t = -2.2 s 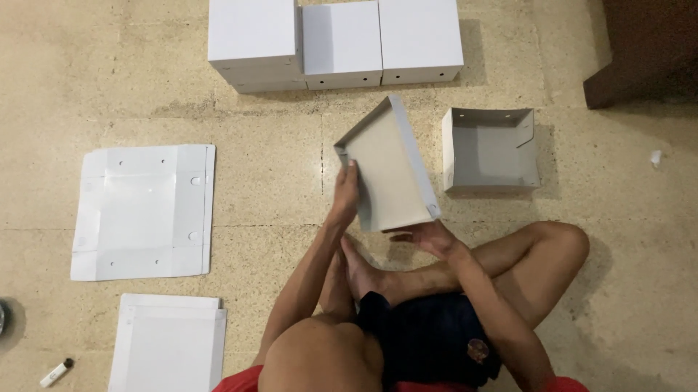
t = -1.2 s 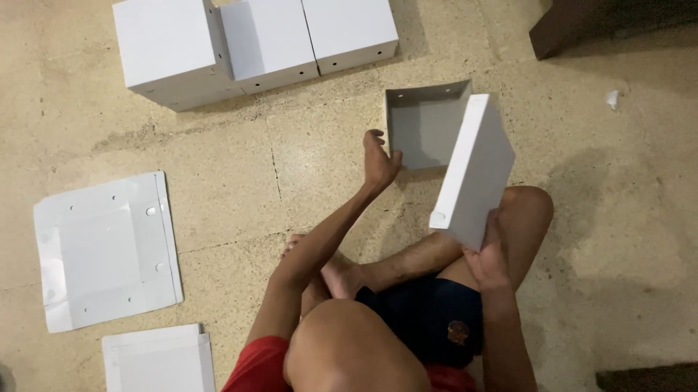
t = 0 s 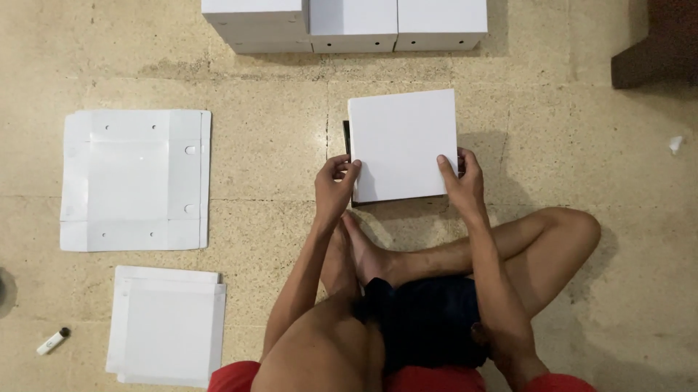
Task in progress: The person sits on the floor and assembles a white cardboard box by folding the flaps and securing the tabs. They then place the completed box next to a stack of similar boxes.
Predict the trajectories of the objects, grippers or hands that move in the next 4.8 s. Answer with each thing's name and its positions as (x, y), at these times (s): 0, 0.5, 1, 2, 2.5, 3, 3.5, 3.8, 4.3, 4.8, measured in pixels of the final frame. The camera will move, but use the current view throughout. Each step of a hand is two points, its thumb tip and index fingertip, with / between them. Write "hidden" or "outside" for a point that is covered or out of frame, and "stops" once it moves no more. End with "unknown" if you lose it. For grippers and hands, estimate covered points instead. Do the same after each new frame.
white cardboard box lid: (404, 146) (392, 154) (393, 161) (400, 162) (402, 164) (402, 168) (404, 171) stops
white cardboard box base: (399, 163) (392, 167) (393, 172) (399, 172) (401, 174) (401, 177) (402, 180) stops
left hand: (360, 163)/(349, 157) (352, 167)/(343, 165) (353, 189)/(348, 187) (357, 189)/(349, 187) (359, 193)/(350, 191) (361, 198)/(352, 197) (361, 200)/(356, 197) (362, 202)/(357, 201) (364, 188)/(355, 187) (365, 128)/(365, 129)
right hand: (441, 155)/(451, 152) (431, 157)/(439, 154) (441, 190)/(440, 192) (440, 202)/(439, 207) (447, 202)/(448, 207) (439, 210)/(442, 216) (438, 214)/(440, 223) (441, 216)/(440, 222) (444, 208)/(445, 210) (444, 208)/(447, 205)

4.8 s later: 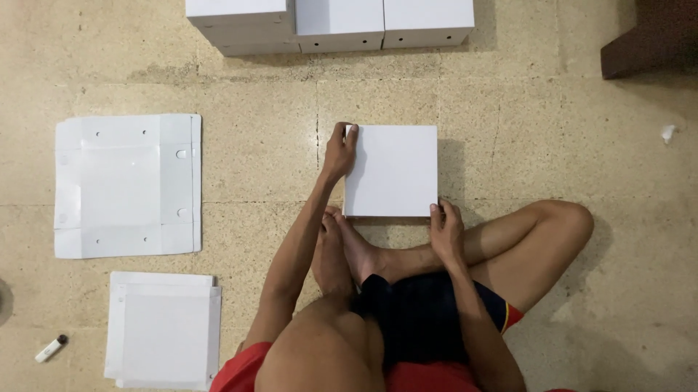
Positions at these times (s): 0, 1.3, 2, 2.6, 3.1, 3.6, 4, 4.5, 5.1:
white cardboard box lid: (392, 171) (397, 171) (396, 166) (397, 166) (401, 169) (395, 145) (385, 0) outside outside
white cardboard box base: (392, 180) (396, 185) (397, 177) (397, 176) (403, 181) (398, 161) (389, 24) (366, 21) (371, 16)
left hand: (354, 126)/(355, 127) (352, 172)/(343, 152) (349, 176)/(342, 156) (348, 174)/(343, 154) (362, 173)/(348, 170) (338, 156)/(330, 151) (325, 179)/(319, 162) (318, 181)/(314, 164) (309, 188)/(309, 170)
right hand: (434, 203)/(438, 200) (401, 207)/(415, 178) (418, 196)/(438, 172) (358, 186)/(350, 165) (420, 192)/(443, 186) (405, 137)/(421, 151) outside/(411, 13) outside (334, 88)/(354, 61)

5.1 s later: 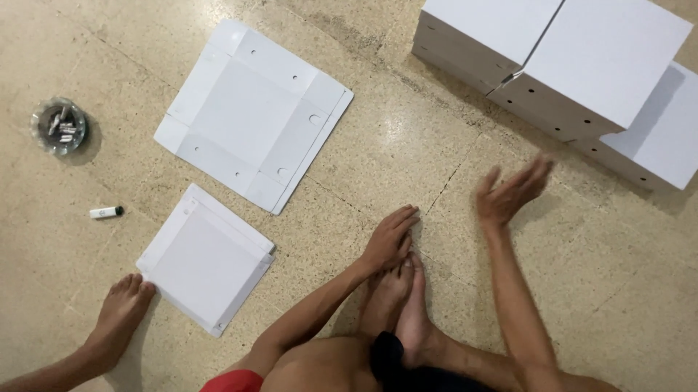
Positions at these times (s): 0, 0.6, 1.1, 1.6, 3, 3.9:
flat white box blank with holes: (253, 114) (253, 114) (253, 114) (253, 114) (250, 112) (213, 101)
left hand: (409, 234)/(420, 218) (373, 221)/(381, 206) (292, 175)/(263, 153) (291, 175)/(262, 153) (287, 176)/(261, 155) (283, 170)/(235, 161)
right hand: (502, 165)/(541, 155) (434, 199)/(459, 180) (331, 131)/(343, 107) (307, 119)/(327, 74) (322, 89)/(338, 72) (254, 86)/(253, 82)

